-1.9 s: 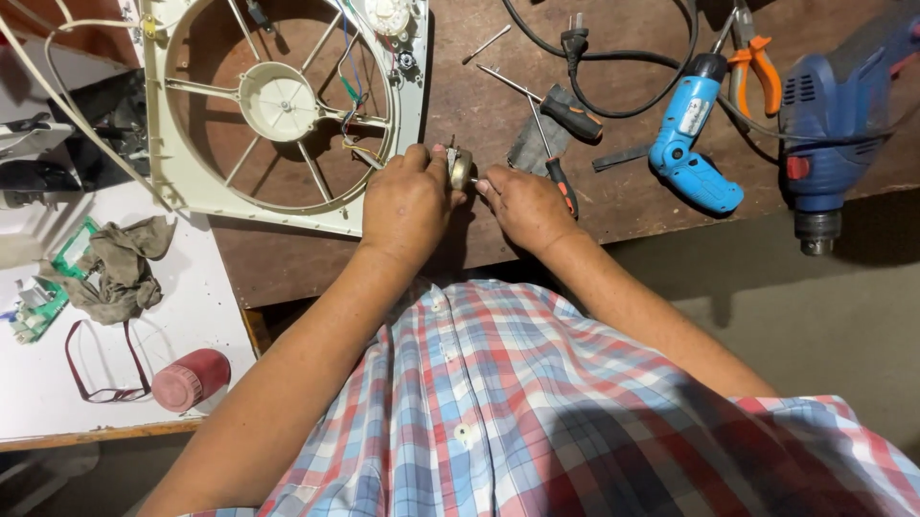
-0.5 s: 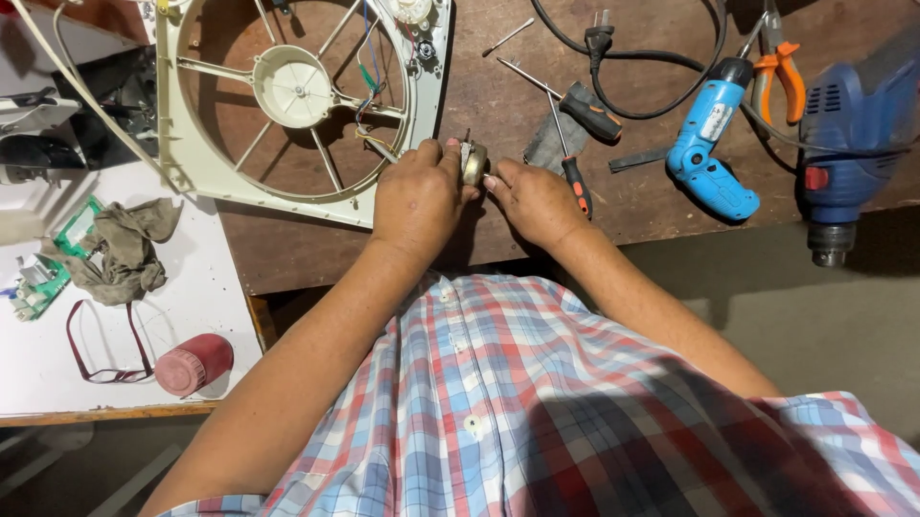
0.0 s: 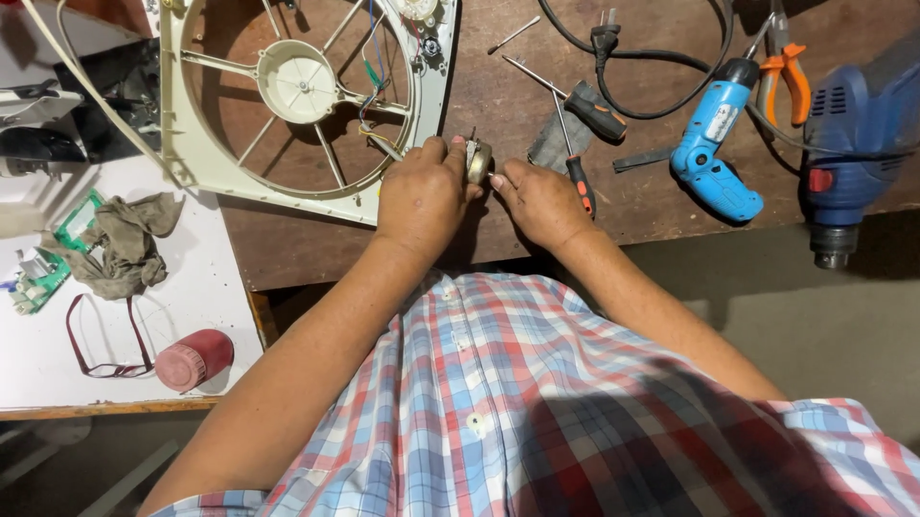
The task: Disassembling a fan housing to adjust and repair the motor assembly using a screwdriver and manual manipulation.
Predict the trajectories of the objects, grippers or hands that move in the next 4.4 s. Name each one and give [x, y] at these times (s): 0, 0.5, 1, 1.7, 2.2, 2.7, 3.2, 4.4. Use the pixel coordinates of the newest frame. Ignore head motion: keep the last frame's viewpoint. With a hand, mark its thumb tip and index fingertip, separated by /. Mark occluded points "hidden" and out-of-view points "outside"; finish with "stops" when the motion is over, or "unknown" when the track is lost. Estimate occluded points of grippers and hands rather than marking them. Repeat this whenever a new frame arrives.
brass-colored round fan motor: [477, 161] [478, 161] [477, 163] [476, 164] [476, 164] [461, 168] [476, 166] [447, 167]
left hand: [475, 195]/[459, 143] [476, 196]/[459, 144] [475, 200]/[460, 144] [477, 198]/[460, 145] [477, 200]/[457, 143] [440, 211]/[421, 161] [287, 261]/[272, 253] [287, 236]/[290, 226]
right hand: [492, 178]/[510, 191] [493, 176]/[510, 191] [503, 168]/[505, 161] [490, 143]/[492, 147] [513, 148]/[515, 146] [507, 184]/[510, 170] [505, 192]/[513, 177] [466, 181]/[487, 116]

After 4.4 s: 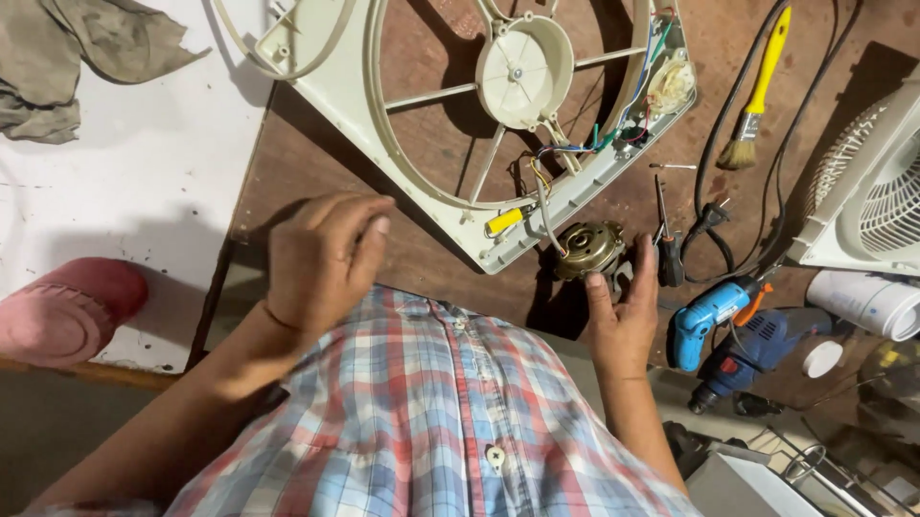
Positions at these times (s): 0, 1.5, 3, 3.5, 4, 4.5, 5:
left hand: [385, 224]/[391, 211] [510, 309]/[509, 274] [355, 224]/[345, 218] unknown
right hand: [596, 273]/[655, 238] [595, 264]/[637, 224] [577, 287]/[621, 267] [583, 296]/[631, 275] [586, 300]/[628, 278] [586, 303]/[625, 277] [586, 296]/[622, 274]

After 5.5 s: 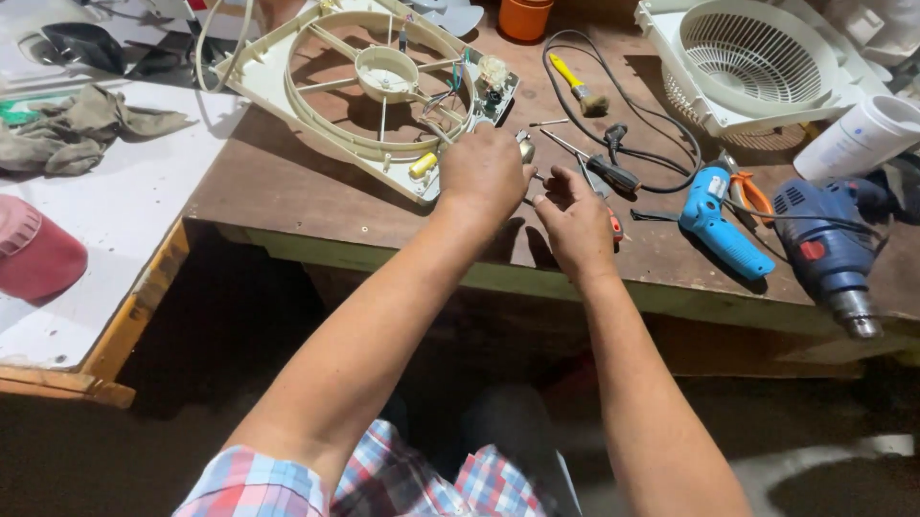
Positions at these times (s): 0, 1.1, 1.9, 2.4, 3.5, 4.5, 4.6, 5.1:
brass-colored round fan motor: [517, 149] [500, 154] [500, 157] [500, 158] [502, 155] [502, 161] stops
left hand: [529, 171]/[501, 153] [499, 168]/[466, 152] [498, 161]/[468, 152] [501, 163]/[474, 156] [505, 179]/[475, 156] [504, 180]/[476, 156] [505, 181]/[478, 157] [502, 186]/[502, 154]
right hand: [536, 203]/[554, 172] [524, 163]/[528, 136] [516, 173]/[521, 143] [515, 175]/[519, 147] [513, 183]/[528, 165] [514, 179]/[530, 145] [514, 175]/[530, 141] [505, 168]/[513, 143]

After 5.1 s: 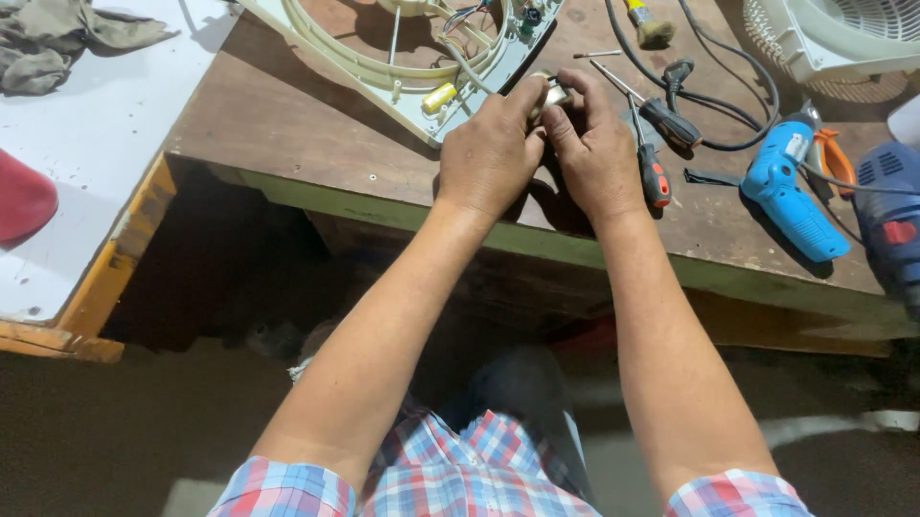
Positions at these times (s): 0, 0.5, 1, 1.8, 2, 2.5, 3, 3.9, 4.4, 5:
right hand: [545, 107]/[557, 74] [562, 100]/[558, 77] [568, 98]/[559, 76] [568, 87]/[556, 63] stops

